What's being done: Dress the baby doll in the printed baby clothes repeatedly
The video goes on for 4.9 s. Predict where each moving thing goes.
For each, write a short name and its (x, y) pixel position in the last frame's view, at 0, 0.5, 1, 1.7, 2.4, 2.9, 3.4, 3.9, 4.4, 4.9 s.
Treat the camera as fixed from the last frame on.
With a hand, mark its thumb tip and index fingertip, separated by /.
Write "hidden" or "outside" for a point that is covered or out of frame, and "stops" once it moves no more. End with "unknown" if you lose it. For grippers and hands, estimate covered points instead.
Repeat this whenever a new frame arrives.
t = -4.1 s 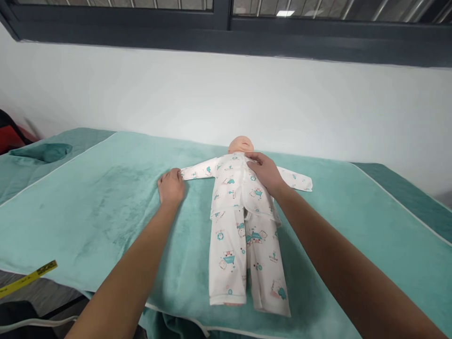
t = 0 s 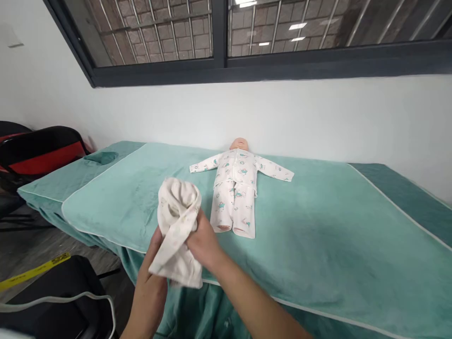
cream baby shirt with pale print: (178, 231) (284, 178) (314, 207) (292, 184) stops
left hand: (174, 247)/(165, 225) (199, 249)/(201, 239) (207, 189)/(210, 185) (230, 153)/(239, 150) (229, 154)/(240, 149) (231, 157)/(239, 156) (231, 158)/(239, 155) (230, 159)/(236, 157) (236, 164)/(238, 164) (236, 164)/(238, 165)
right hand: (175, 228)/(180, 205) (287, 165)/(288, 157) (309, 199)/(311, 185) (236, 150)/(239, 150) (246, 147)/(245, 151) (235, 159)/(239, 160) (241, 155)/(242, 159) (242, 155)/(242, 158) (240, 169)/(243, 171) (243, 166)/(244, 170)

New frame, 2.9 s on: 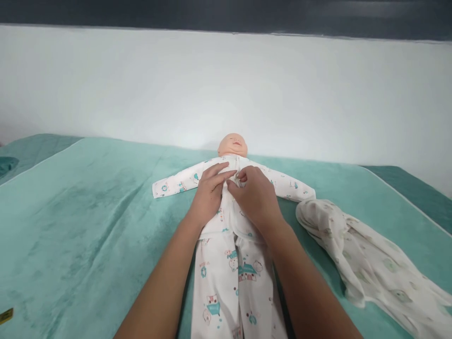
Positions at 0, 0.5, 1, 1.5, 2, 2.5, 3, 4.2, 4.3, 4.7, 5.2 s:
white baby shirt with teal print: (230, 205) (235, 201) (234, 199) (234, 188) (237, 197) (236, 199) (253, 191) (260, 188) (261, 187) (281, 193) (281, 199)
left hand: (224, 178)/(238, 174) (224, 178)/(239, 172) (223, 181)/(233, 176) (235, 193)/(239, 191) (235, 193)/(238, 194) (233, 192)/(237, 197) (241, 191)/(233, 189) (192, 172)/(190, 176) (184, 175)/(182, 174) (168, 190)/(173, 177) (201, 172)/(201, 161)
right hand: (231, 182)/(238, 182) (243, 174)/(244, 181) (244, 173)/(244, 178) (244, 204)/(252, 212) (250, 200)/(253, 209) (245, 191)/(247, 196) (259, 177)/(263, 181) unknown

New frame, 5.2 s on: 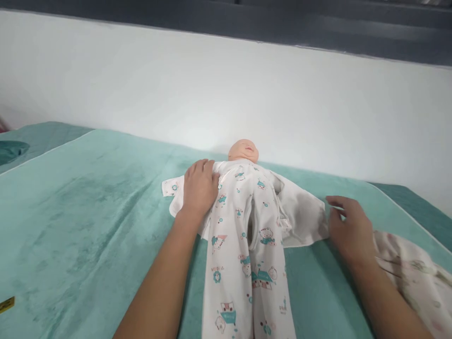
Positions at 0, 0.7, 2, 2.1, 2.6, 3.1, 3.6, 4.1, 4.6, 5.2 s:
baby doll: (244, 202) (244, 202) (255, 202) (254, 203) (244, 199) (245, 199) (239, 197) stops
white baby shirt with teal print: (293, 209) (289, 212) (208, 212) (208, 212) (305, 214) (294, 220) (292, 218) (291, 219) (305, 228) (305, 228)
white baby pants with teal print: (247, 262) (247, 262) (247, 262) (247, 262) (247, 262) (247, 262) (247, 262) (247, 262) (245, 265) (245, 292)
left hand: (213, 175)/(213, 164) (201, 170)/(203, 175) (206, 176)/(212, 165) (207, 175)/(212, 168) (196, 180)/(200, 172) (272, 181)/(270, 177) (271, 183)/(273, 179) (273, 179)/(272, 173) (247, 186)/(236, 174) (230, 233)/(216, 213)
right hand: (329, 209)/(323, 201) (281, 175)/(273, 169) (226, 173)/(218, 166) (221, 172)/(215, 166) (282, 196)/(273, 179) (292, 188)/(286, 181) (300, 191)/(293, 181) (325, 188)/(327, 183) (255, 191)/(260, 186) (266, 208)/(278, 214)

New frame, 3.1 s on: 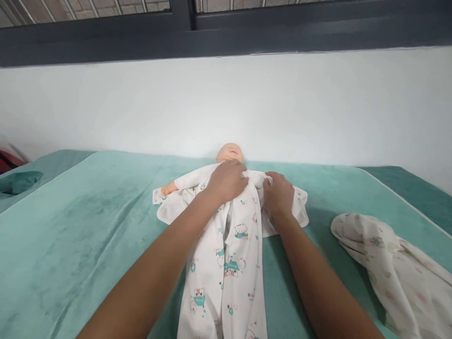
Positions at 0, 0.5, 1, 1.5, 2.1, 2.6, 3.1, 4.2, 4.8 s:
baby doll: (227, 198) (224, 197) (219, 195) stops
white baby pants with teal print: (225, 262) (225, 262) (225, 262) (216, 256) (218, 275) (218, 284) (217, 285) (220, 330) outside
left hand: (243, 179)/(244, 174) (247, 180)/(251, 176) (247, 176)/(247, 170) (219, 185)/(210, 176) (201, 228)/(193, 213) (191, 262)/(187, 240) (176, 251)/(177, 250) outside unknown
right hand: (268, 182)/(265, 176) (276, 184)/(270, 175) (298, 179)/(300, 174) (228, 189)/(235, 184) (238, 203)/(250, 208) (235, 233)/(250, 236) (233, 259)/(247, 265) outside unknown

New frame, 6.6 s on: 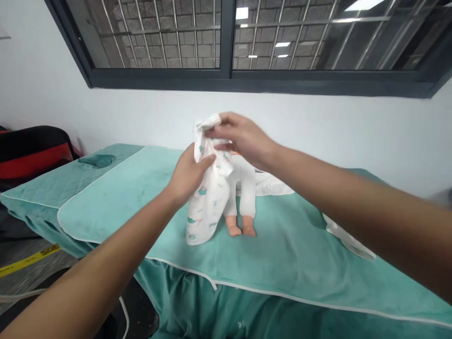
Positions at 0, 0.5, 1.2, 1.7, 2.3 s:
baby doll: (242, 179) (237, 174) (214, 161) (185, 158) (186, 162)
white baby shirt with teal print: (268, 186) (268, 186) (268, 186) (268, 186) (239, 184)
white baby pants with teal print: (209, 184) (204, 231) stops
left hand: (215, 156)/(209, 142) (226, 183)/(224, 183) (206, 155)/(211, 159) (176, 159)/(182, 170) (208, 194)/(230, 184)
right hand: (211, 133)/(208, 129) (246, 162)/(251, 156) (215, 143)/(217, 149) unknown

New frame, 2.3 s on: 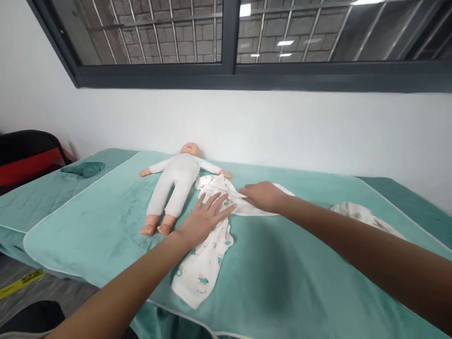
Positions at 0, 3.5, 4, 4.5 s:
cream baby shirt with pale print: (364, 218) (364, 218) (382, 243) (299, 244)
cream baby pants with pale print: hidden hidden (395, 258) (341, 274)
right hand: (243, 200)/(246, 200) (346, 255)/(348, 239) (399, 215)/(390, 219) (364, 232)/(355, 240)

